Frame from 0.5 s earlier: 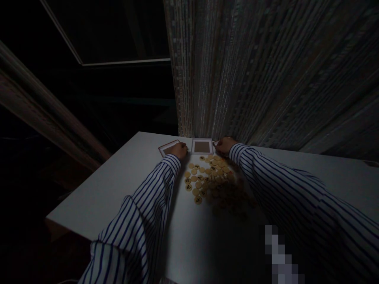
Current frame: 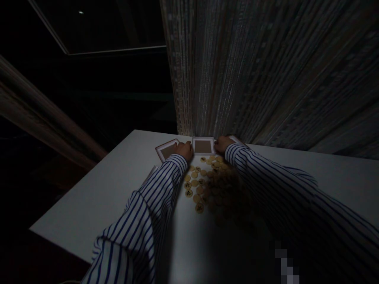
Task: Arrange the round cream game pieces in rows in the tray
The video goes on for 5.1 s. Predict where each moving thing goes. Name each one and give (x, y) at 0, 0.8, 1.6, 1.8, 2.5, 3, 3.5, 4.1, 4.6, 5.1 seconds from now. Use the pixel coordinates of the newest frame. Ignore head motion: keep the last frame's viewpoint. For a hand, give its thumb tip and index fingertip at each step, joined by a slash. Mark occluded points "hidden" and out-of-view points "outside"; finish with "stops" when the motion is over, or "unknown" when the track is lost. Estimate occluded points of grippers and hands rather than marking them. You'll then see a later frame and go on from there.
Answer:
shallow white square tray with brown base: (203, 146) (202, 144) (208, 132) (213, 129) (234, 125) (249, 125) (281, 139) (322, 151) (333, 174) (324, 187)
left hand: (191, 148)/(190, 146) (191, 145)/(191, 140) (193, 133)/(190, 126) (196, 131)/(193, 123) (210, 125)/(206, 115) (221, 128)/(218, 116) (243, 143)/(239, 129) (277, 159)/(272, 142) (310, 194)/(299, 168) (300, 207)/(286, 179)
right hand: (215, 148)/(215, 147) (214, 147)/(213, 146) (224, 137)/(224, 142) (230, 134)/(230, 140) (259, 132)/(255, 140) (279, 136)/(276, 147) (320, 154)/(317, 165) outside/(358, 178) outside/(354, 188) (377, 220)/(349, 201)

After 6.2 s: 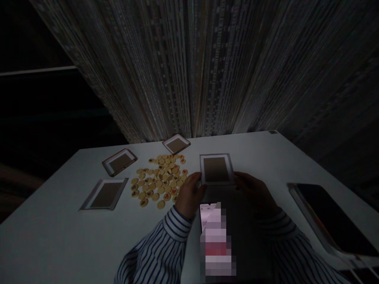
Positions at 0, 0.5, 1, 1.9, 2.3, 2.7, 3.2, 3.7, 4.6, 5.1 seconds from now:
shallow white square tray with brown base: (216, 170) (217, 175) (216, 178) stops
left hand: (203, 186)/(204, 174) (205, 190)/(207, 180) (205, 193)/(206, 183) (205, 194)/(206, 186) (205, 194)/(206, 187) (205, 194)/(207, 188) (205, 195)/(207, 187) (201, 188)/(203, 183) (175, 170)/(179, 167) (179, 180)/(182, 177)
right hand: (235, 180)/(231, 174) (235, 183)/(230, 178) (234, 184)/(229, 180) (234, 188)/(228, 180) (234, 188)/(229, 181) (235, 188)/(229, 181) (235, 188)/(230, 181) (238, 184)/(234, 180) (228, 177)/(225, 176) (212, 181)/(209, 180)

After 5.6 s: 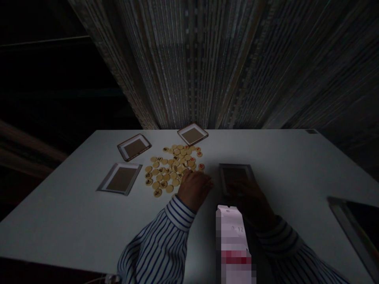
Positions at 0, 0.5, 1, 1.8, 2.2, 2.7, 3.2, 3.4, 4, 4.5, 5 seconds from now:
left hand: (211, 185)/(211, 180) (212, 185)/(214, 179) (212, 185)/(214, 179) (212, 182)/(215, 174) (215, 182)/(213, 174) (227, 186)/(226, 181) (244, 185)/(244, 178) (246, 185)/(246, 179) (250, 191)/(248, 184) (243, 185)/(245, 183) (240, 182)/(242, 182)
right hand: (230, 188)/(226, 186) (229, 190)/(224, 187) (229, 190)/(224, 187) (230, 189)/(226, 186) (233, 187)/(228, 185) (240, 186)/(236, 185) (256, 181)/(250, 181) (255, 182)/(252, 181) (251, 185)/(246, 183) (254, 187)/(247, 184) (252, 190)/(247, 180)

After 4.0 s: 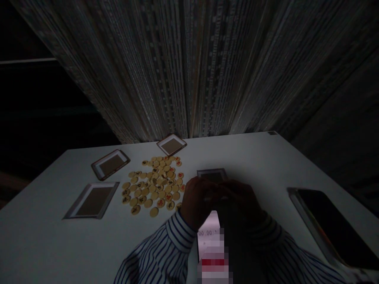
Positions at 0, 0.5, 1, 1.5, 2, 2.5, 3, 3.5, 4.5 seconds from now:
left hand: (219, 193)/(217, 187) (213, 188)/(216, 186) (211, 186)/(214, 186) (212, 187)/(214, 186) (213, 188)/(215, 187) (207, 187)/(208, 185) (198, 186)/(200, 181) (199, 188)/(200, 182) (198, 190)/(200, 182)
right hand: (219, 188)/(216, 186) (221, 189)/(216, 187) (220, 192)/(215, 184) (219, 193)/(214, 184) (219, 194)/(214, 185) (220, 193)/(215, 184) (224, 192)/(219, 184) (230, 191)/(226, 185) (227, 194)/(225, 191)

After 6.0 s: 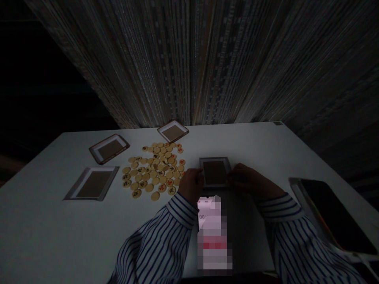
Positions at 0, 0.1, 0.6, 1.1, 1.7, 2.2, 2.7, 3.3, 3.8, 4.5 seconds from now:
left hand: (201, 176)/(203, 170) (201, 176)/(203, 171) (201, 176)/(203, 171) (208, 176)/(211, 171) (228, 182)/(230, 182) (230, 183)/(230, 185) (231, 183)/(231, 185) (227, 180)/(227, 182) (199, 178)/(200, 172) (200, 179)/(201, 173)
right hand: (228, 183)/(225, 179) (228, 183)/(225, 180) (229, 183)/(225, 180) (236, 176)/(229, 168) (235, 178)/(227, 168) stops

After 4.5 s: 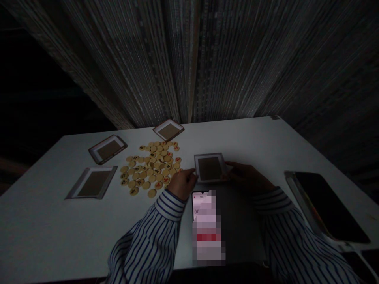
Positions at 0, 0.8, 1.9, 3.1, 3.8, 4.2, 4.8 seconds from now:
left hand: (195, 176)/(196, 170) (195, 176)/(196, 170) (195, 176)/(196, 170) (194, 175)/(194, 170) (160, 192)/(162, 188) (150, 192)/(154, 189) (133, 198)/(141, 188)
right hand: (227, 174)/(221, 163) (226, 173)/(221, 162) (226, 174)/(220, 163) (228, 173)/(222, 162) (235, 162)/(230, 160) (224, 173)/(218, 170) (225, 171)/(221, 167)

